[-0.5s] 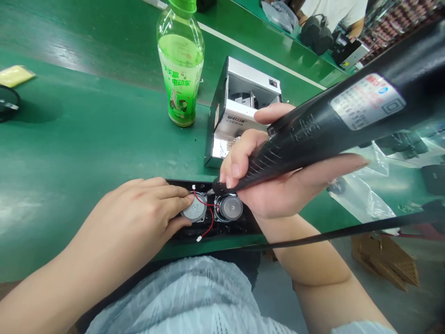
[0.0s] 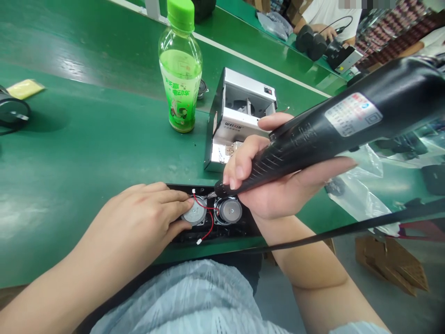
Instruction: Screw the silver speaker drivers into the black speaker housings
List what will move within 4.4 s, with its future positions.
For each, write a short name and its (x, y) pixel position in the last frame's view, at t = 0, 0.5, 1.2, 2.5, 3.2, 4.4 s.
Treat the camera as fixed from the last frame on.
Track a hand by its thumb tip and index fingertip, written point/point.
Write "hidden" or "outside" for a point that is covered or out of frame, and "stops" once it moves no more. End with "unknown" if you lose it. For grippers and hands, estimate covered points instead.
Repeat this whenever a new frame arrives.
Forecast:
black electric screwdriver: (323, 131) (331, 125) hidden (329, 142) (320, 142) hidden
left hand: (198, 218)/(191, 206) (196, 219)/(193, 205) (206, 207)/(208, 211) (192, 223)/(193, 208) (193, 219)/(194, 207) (189, 219)/(190, 207)

